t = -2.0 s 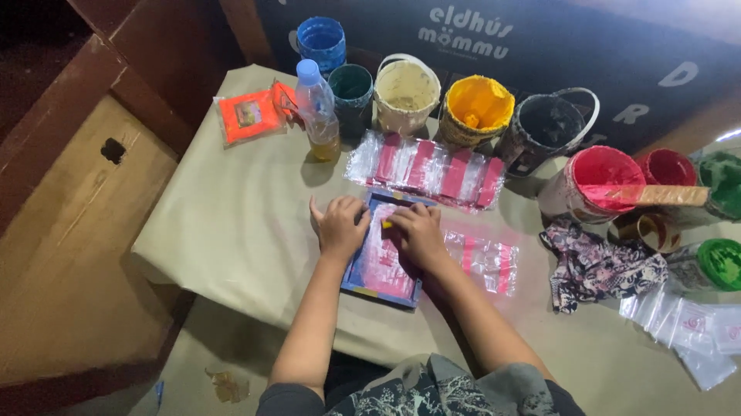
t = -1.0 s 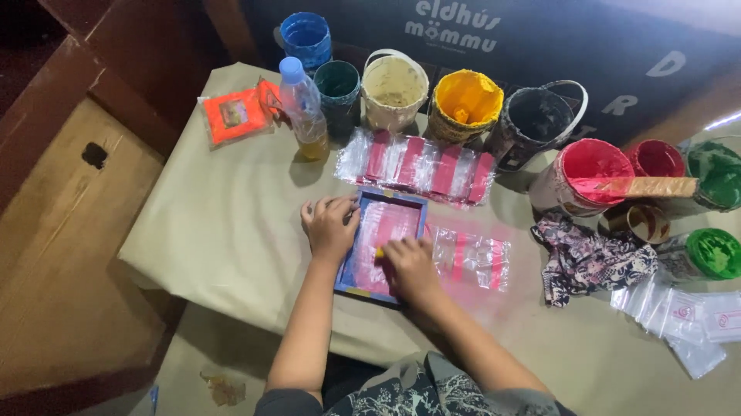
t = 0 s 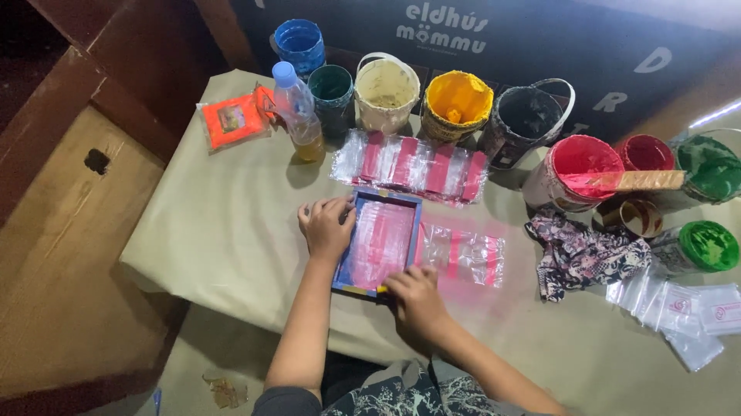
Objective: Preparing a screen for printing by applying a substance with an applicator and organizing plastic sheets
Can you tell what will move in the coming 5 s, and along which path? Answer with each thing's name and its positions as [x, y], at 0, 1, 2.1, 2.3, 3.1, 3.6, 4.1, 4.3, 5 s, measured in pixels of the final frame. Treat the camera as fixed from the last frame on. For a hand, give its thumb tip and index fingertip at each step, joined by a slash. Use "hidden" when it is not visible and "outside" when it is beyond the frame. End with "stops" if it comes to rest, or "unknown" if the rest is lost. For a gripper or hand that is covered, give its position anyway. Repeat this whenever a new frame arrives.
small yellow squeegee: [383, 289] [383, 226] [369, 210] [362, 268] [378, 268] [397, 203] [387, 281] [399, 223] [386, 287]
right hand: [394, 298]/[381, 289] [390, 233]/[385, 228] [373, 219]/[369, 212] [368, 276]/[361, 269] [389, 276]/[379, 266] [403, 211]/[399, 208] [398, 293]/[388, 285] [408, 231]/[402, 224] [397, 294]/[390, 290]

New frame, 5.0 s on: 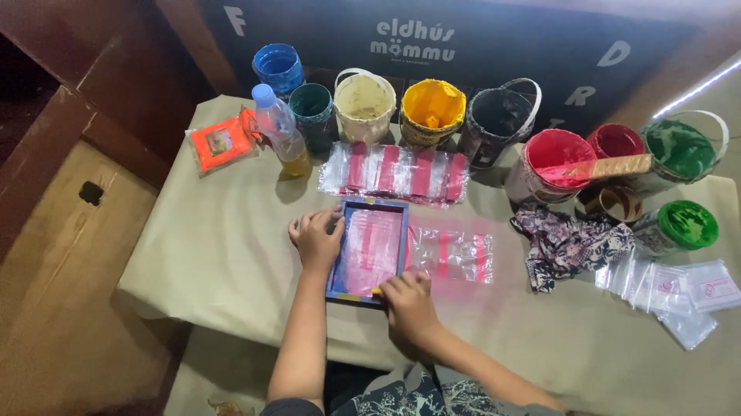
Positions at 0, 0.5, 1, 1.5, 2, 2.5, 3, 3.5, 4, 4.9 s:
small yellow squeegee: [377, 291] [369, 233] [379, 252] [382, 211] [376, 256] [370, 247] [372, 213] [365, 274] [358, 229] [366, 261]
left hand: [341, 220]/[341, 211] [340, 221]/[339, 214] [341, 222]/[342, 211] [334, 252]/[338, 228] stops
right hand: [389, 297]/[382, 294] [366, 242]/[365, 232] [383, 257]/[379, 250] [384, 214]/[381, 209] [375, 259]/[375, 267] [377, 255]/[370, 248] [376, 218]/[373, 215] [375, 279]/[365, 269] [361, 238]/[357, 233] [369, 268]/[366, 261]

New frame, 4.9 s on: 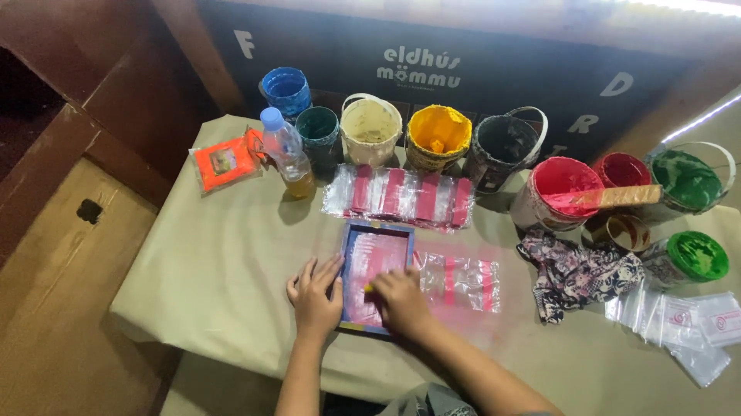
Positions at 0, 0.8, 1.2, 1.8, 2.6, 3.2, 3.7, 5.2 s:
small yellow squeegee: [369, 289] [373, 298] [388, 266] [384, 294] [390, 258] [380, 241] [367, 317] [383, 324]
left hand: [338, 279]/[344, 259] [339, 281]/[345, 261] [347, 255]/[342, 258] [346, 246]/[339, 254] [348, 243]/[343, 234] stops
right hand: [373, 297]/[370, 290] [379, 304]/[371, 296] [392, 272]/[387, 269] [384, 301]/[383, 297] [395, 268]/[389, 261] [388, 248]/[380, 243] [374, 319]/[367, 309] [394, 327]/[386, 319]

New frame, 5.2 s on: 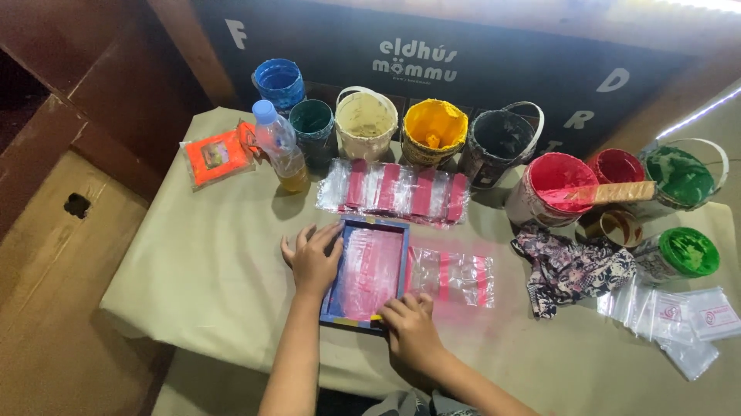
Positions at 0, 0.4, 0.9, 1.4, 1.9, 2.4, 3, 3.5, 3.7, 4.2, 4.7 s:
small yellow squeegee: [376, 318] [373, 235] [369, 288] [369, 289] [374, 226] [365, 298] [359, 263] [362, 248] [362, 231] [358, 300] [357, 257]
right hand: [387, 321]/[379, 313] [378, 239]/[374, 234] [378, 295]/[372, 295] [365, 296]/[371, 291] [377, 231]/[376, 227] [372, 303]/[370, 300] [362, 269]/[358, 262] [368, 252]/[361, 245] [363, 242]/[361, 233] [360, 303]/[359, 309] [362, 262]/[357, 255]

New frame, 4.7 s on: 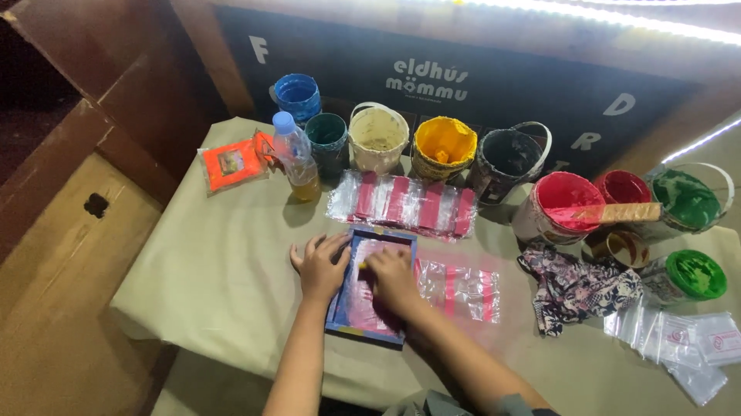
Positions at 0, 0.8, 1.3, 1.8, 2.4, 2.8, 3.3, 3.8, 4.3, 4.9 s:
small yellow squeegee: [365, 267] [375, 275] [387, 257] [379, 322] [392, 266] [383, 324] [359, 316] [373, 271] [370, 308] [382, 273]
right hand: [369, 272]/[364, 265] [375, 283]/[373, 277] [391, 268]/[387, 267] [389, 329]/[382, 321] [401, 273]/[395, 268] [390, 332]/[386, 325] [362, 319]/[362, 322] [374, 275]/[371, 279] [370, 317]/[369, 307] [387, 285]/[380, 276]

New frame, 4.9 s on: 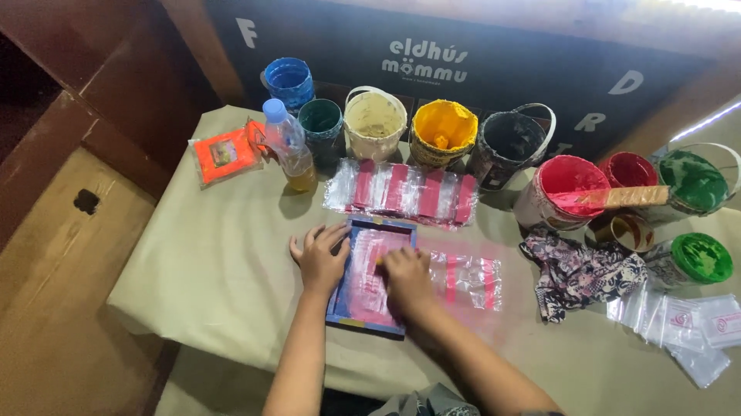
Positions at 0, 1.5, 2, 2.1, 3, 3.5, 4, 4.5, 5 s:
small yellow squeegee: [381, 262] [383, 234] [377, 318] [378, 304] [385, 258] [369, 312] [361, 253] [370, 246] [362, 315]
right hand: [386, 274]/[379, 266] [390, 243]/[382, 239] [389, 319]/[381, 313] [375, 311]/[375, 314] [391, 269]/[383, 262] [380, 318]/[371, 307] [362, 261]/[355, 251] [376, 253]/[370, 244] [366, 318]/[358, 311]

